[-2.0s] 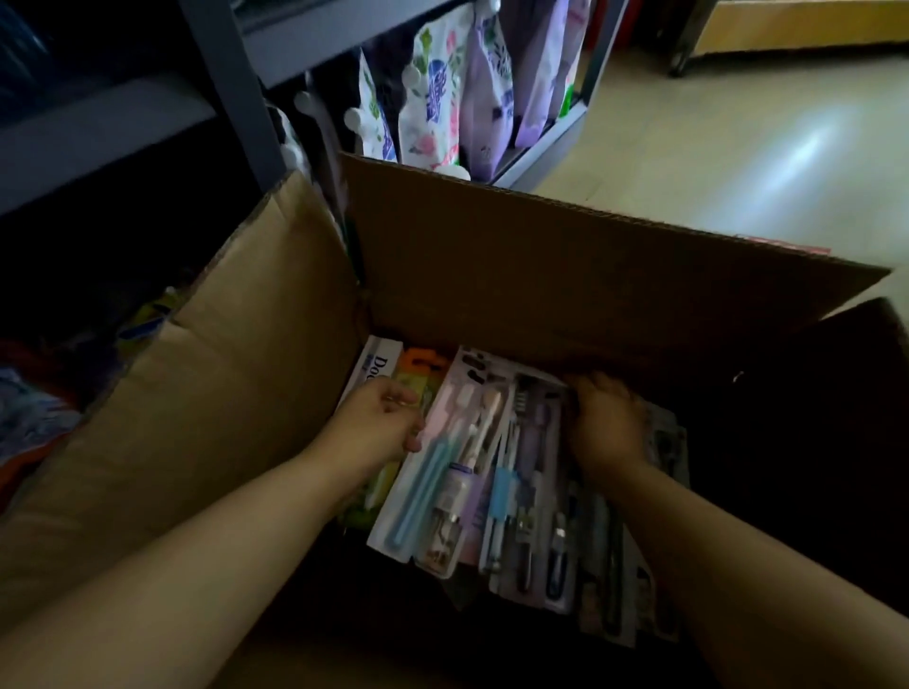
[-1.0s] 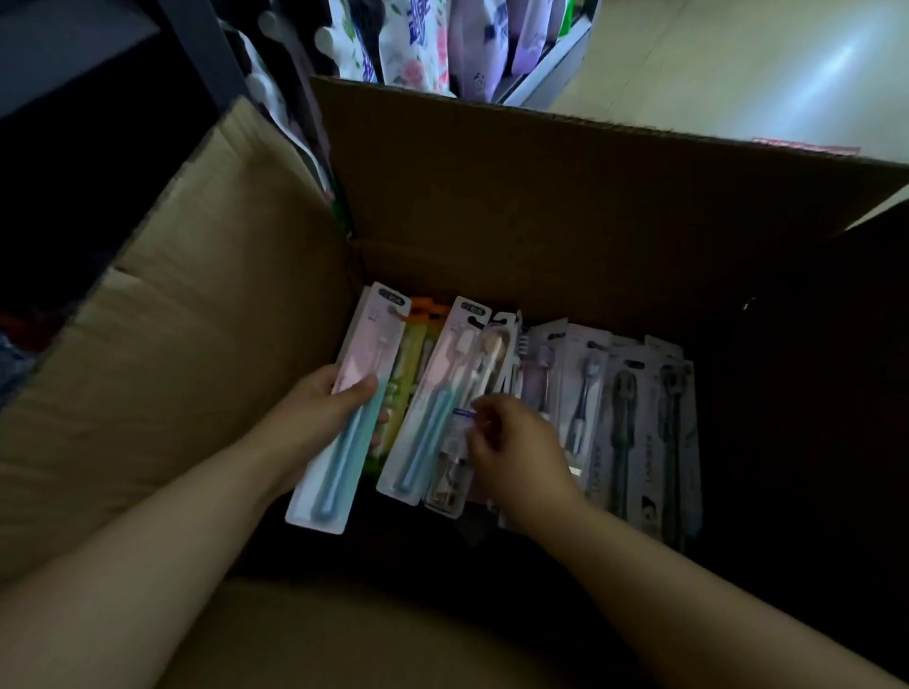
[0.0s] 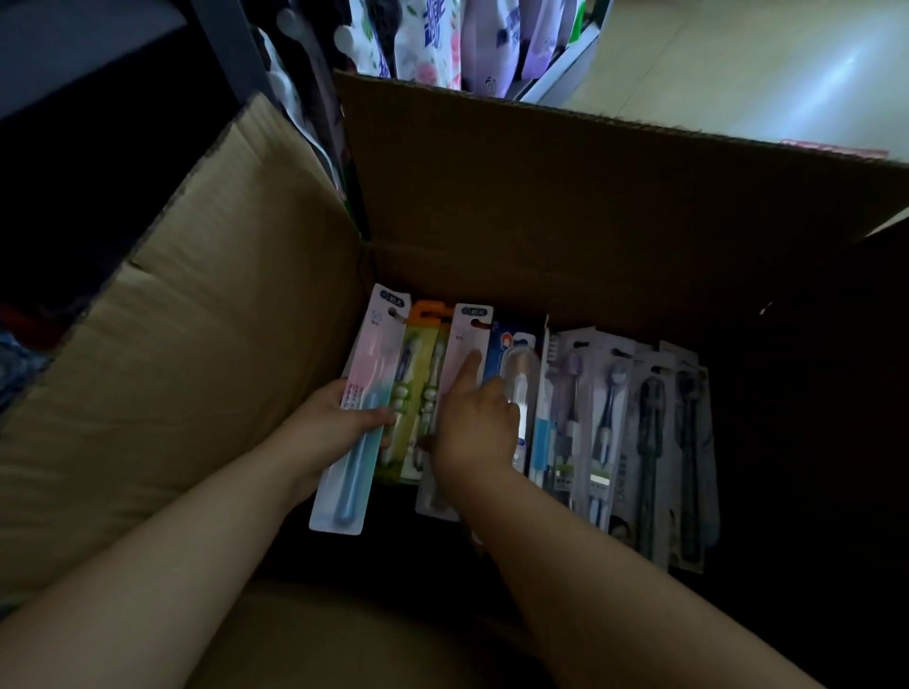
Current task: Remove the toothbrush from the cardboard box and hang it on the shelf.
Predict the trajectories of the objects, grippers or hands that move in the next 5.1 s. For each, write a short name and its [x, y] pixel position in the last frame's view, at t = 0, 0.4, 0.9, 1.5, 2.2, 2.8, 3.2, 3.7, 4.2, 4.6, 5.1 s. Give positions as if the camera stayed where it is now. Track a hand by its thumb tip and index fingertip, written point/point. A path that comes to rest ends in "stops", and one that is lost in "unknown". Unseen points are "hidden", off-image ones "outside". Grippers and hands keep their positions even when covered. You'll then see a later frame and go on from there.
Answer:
pink and teal toothbrush pack: [361, 409] [385, 398] [437, 401] [451, 398] [435, 387] [409, 401] [389, 386] [394, 388] [400, 395] [394, 390] [395, 387]
pink and teal toothbrush pack: [457, 398] [457, 394] [404, 443] [415, 437] [400, 426] [372, 434] [353, 418] stops
clear toothbrush case with purple label: [518, 419] [518, 419] [518, 419] [518, 419] [518, 419] [518, 419] [483, 475] [451, 452] stops
clear toothbrush case with blue label: [541, 419] [541, 419] [541, 419] [541, 419] [541, 419] [541, 419] [541, 419] [541, 419] [534, 403] [536, 419] [465, 426]
pale pack with purple toothbrush: [568, 419] [568, 419] [568, 419] [597, 435] [572, 405] [594, 439] [588, 428] stops
left hand: [401, 410]/[393, 390] [406, 398]/[413, 384] [436, 414]/[441, 396] [445, 425]/[463, 406] [427, 417]/[442, 389] [400, 412]/[408, 396] [383, 397]/[387, 386] [384, 395]/[389, 387] [391, 402]/[397, 395] [384, 399]/[395, 391] [387, 395]/[393, 388]
right hand: [434, 431]/[482, 348] [442, 380]/[448, 383] [540, 432]/[541, 420] [578, 449]/[588, 453] [560, 462]/[563, 446] [587, 454]/[616, 430] [492, 514]/[460, 448] [491, 450]/[483, 369] [492, 449]/[536, 382] [501, 439]/[548, 372] [473, 424]/[505, 366]

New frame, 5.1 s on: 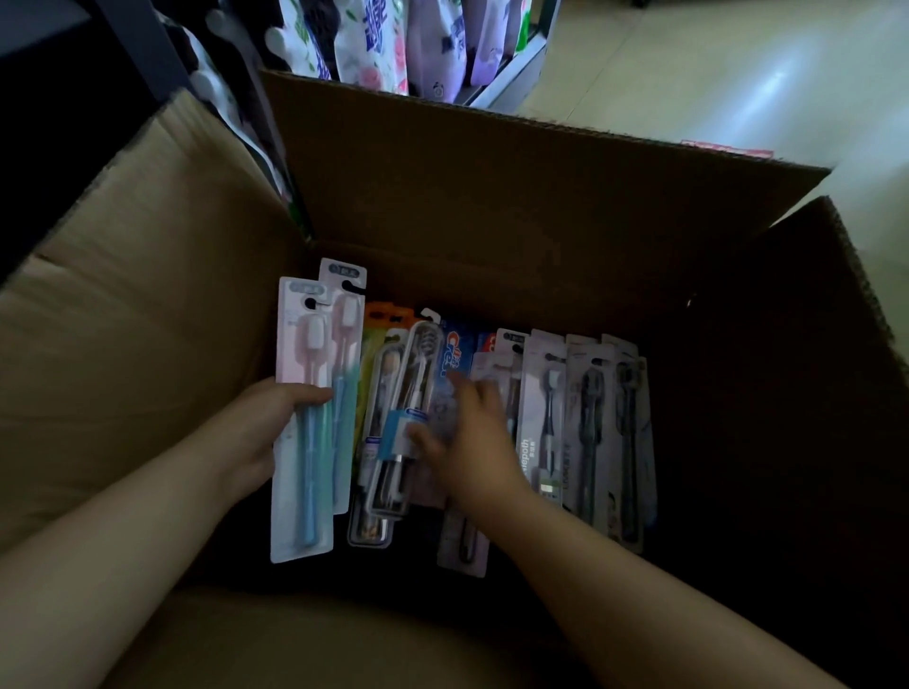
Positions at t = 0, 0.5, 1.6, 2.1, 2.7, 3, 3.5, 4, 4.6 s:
pink and teal toothbrush pack: [344, 386] [345, 391] [359, 384] [367, 382] [394, 372] [398, 366] [418, 378] [386, 373] [385, 364]
pink and teal toothbrush pack: [303, 419] [303, 423] [315, 416] [330, 419] [348, 409] [349, 405] [371, 458] [337, 445] [341, 432]
clear toothbrush case with blue label: [405, 419] [427, 367] stops
pale pack with purple toothbrush: [476, 462] [494, 445] [573, 435] [551, 416] [547, 399] [547, 399] [547, 399] [578, 423] [577, 418]
pale pack with dark blue toothbrush: [545, 430] [545, 430] [545, 430] [545, 430] [494, 391] [478, 393] [429, 439] [398, 425] [402, 414]
left hand: [332, 393]/[340, 387] [334, 398]/[342, 393] [346, 393]/[359, 386] [356, 394]/[365, 377] [383, 402]/[395, 373] [383, 403]/[400, 374] [438, 469]/[432, 415] [395, 442]/[394, 403] [400, 438]/[396, 406]
right hand: [418, 419]/[450, 360] [479, 448]/[498, 457] [567, 439]/[567, 427] [485, 466]/[532, 432] [472, 410]/[468, 403] [456, 410]/[453, 400] [429, 408]/[419, 440] [569, 443]/[594, 408] [565, 443]/[613, 382]

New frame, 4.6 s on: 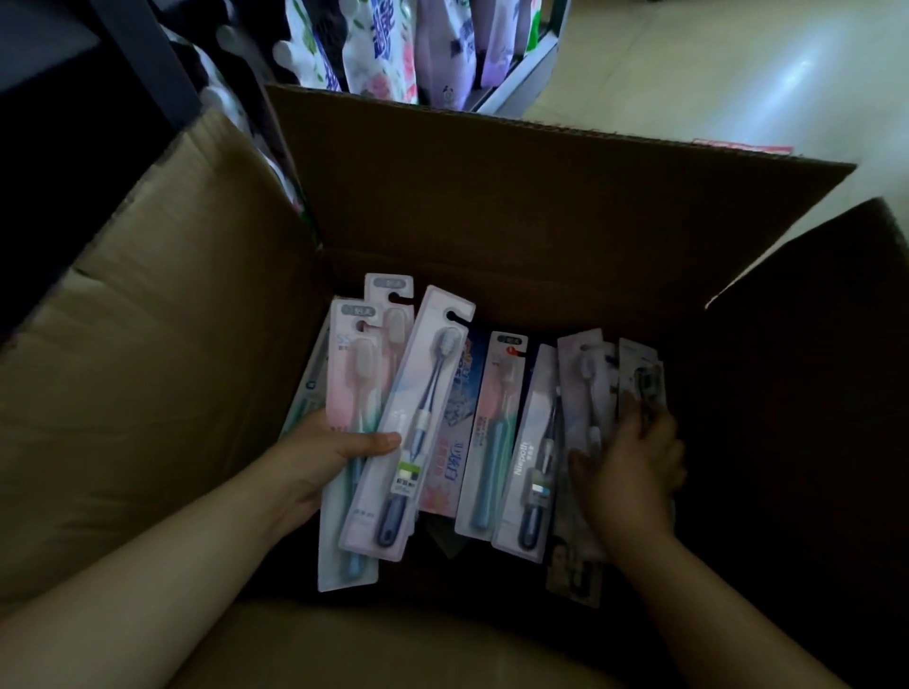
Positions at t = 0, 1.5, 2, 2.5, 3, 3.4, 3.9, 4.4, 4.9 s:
pink and teal toothbrush pack: [392, 372] [403, 413] [399, 381] hidden hidden hidden hidden hidden hidden
pink and teal toothbrush pack: [349, 440] [356, 446] [339, 419] hidden hidden hidden hidden hidden hidden
pink and teal toothbrush pack: [491, 435] [513, 418] [521, 399] hidden hidden hidden hidden hidden hidden
pale pack with dark blue toothbrush: [409, 423] [486, 404] [486, 404] hidden hidden hidden hidden hidden hidden
left hand: [407, 448]/[405, 413] [408, 409]/[402, 401] [398, 374]/[395, 374] unknown
right hand: [578, 451]/[626, 388] [497, 406]/[503, 404] [505, 398]/[515, 389] unknown

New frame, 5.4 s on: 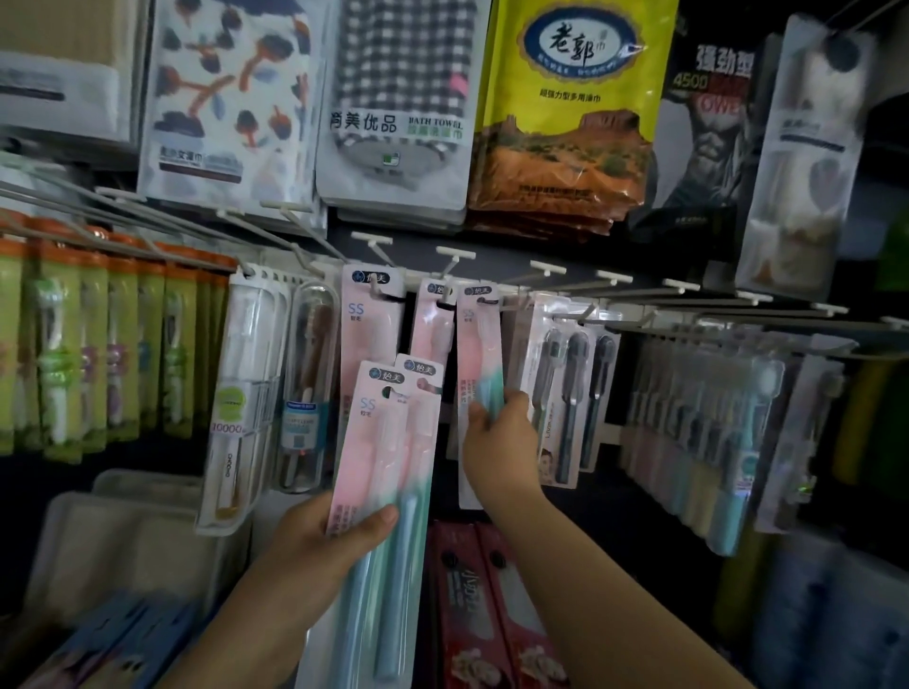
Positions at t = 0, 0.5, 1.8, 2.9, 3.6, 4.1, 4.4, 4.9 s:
pink and teal toothbrush pack: [415, 511] [404, 507] [496, 423] [462, 399] [462, 399] [462, 399] [462, 399] hidden
pink and teal toothbrush pack: [364, 528] [353, 527] [381, 521] [378, 520] [472, 463] [508, 396] [491, 392] [481, 388]
pink and teal toothbrush pack: [483, 393] [484, 391] [459, 407] hidden hidden hidden hidden hidden
left hand: [394, 504]/[392, 489] [384, 496]/[387, 481] [410, 494]/[409, 483] [409, 502]/[407, 489] [450, 458]/[448, 461] [377, 494]/[388, 492] [370, 504]/[381, 505] [376, 525]/[386, 529]
right hand: [481, 399]/[496, 389] [484, 405]/[492, 413] [493, 431]/[499, 433] [456, 449]/[463, 474] [462, 494]/[465, 465] [507, 417]/[513, 404] [484, 411]/[504, 412] [494, 477]/[493, 507]

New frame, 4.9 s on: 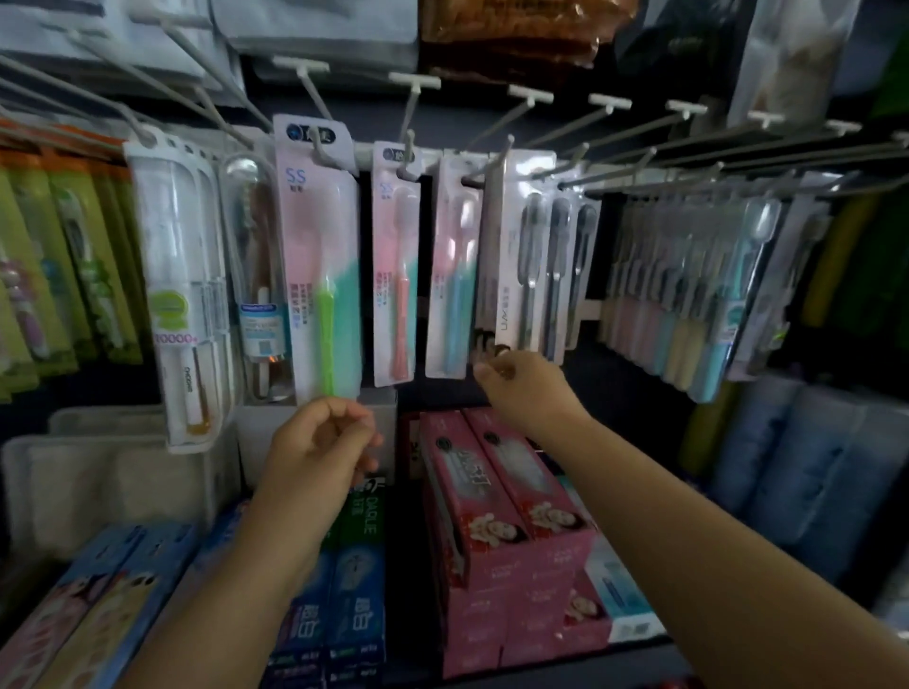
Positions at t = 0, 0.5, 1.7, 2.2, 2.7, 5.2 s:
left hand: [365, 417]/[375, 419] [603, 537]/[633, 559] outside outside outside outside
right hand: [480, 357]/[481, 387] [903, 637]/[893, 617] outside outside outside outside

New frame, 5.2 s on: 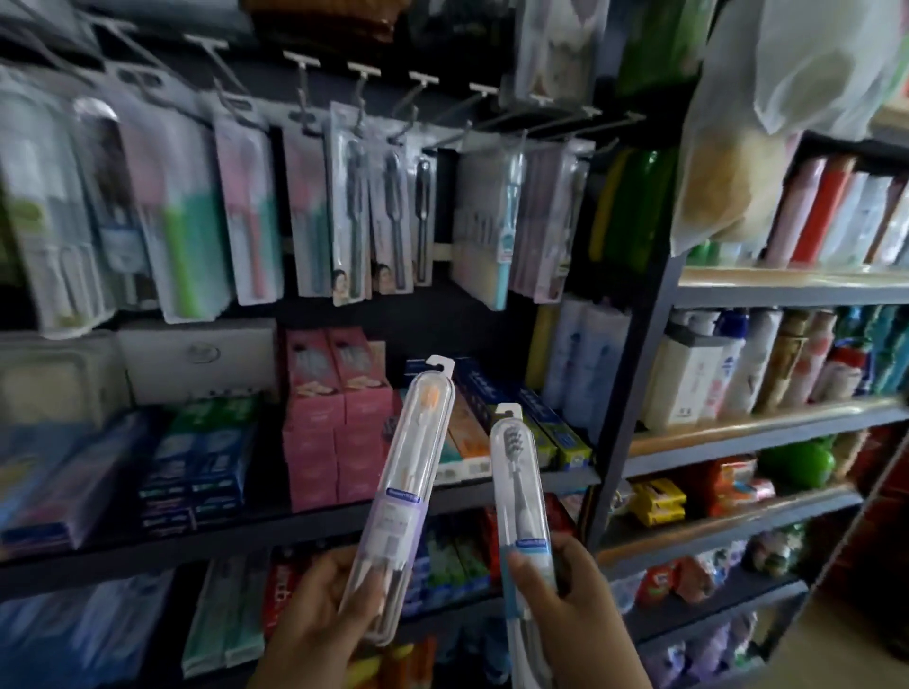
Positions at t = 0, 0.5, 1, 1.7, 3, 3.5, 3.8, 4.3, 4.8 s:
clear toothbrush case with purple label: [401, 504] [186, 362] outside outside outside outside outside [67, 277] [114, 211]
clear toothbrush case with blue label: [524, 547] [272, 346] [92, 234] [115, 202] [115, 205] [111, 210] [97, 206] [24, 98] [24, 98]
left hand: [413, 579]/[386, 554] [150, 427]/[144, 407] outside outside outside outside outside outside/[33, 317] outside
right hand: [503, 558]/[515, 555] [266, 365]/[276, 352] [87, 254]/[101, 244] [106, 219]/[115, 199] [92, 218]/[144, 160] [82, 230]/[140, 167] [101, 271]/[139, 228] [30, 286]/[38, 263] [65, 203]/[70, 176]

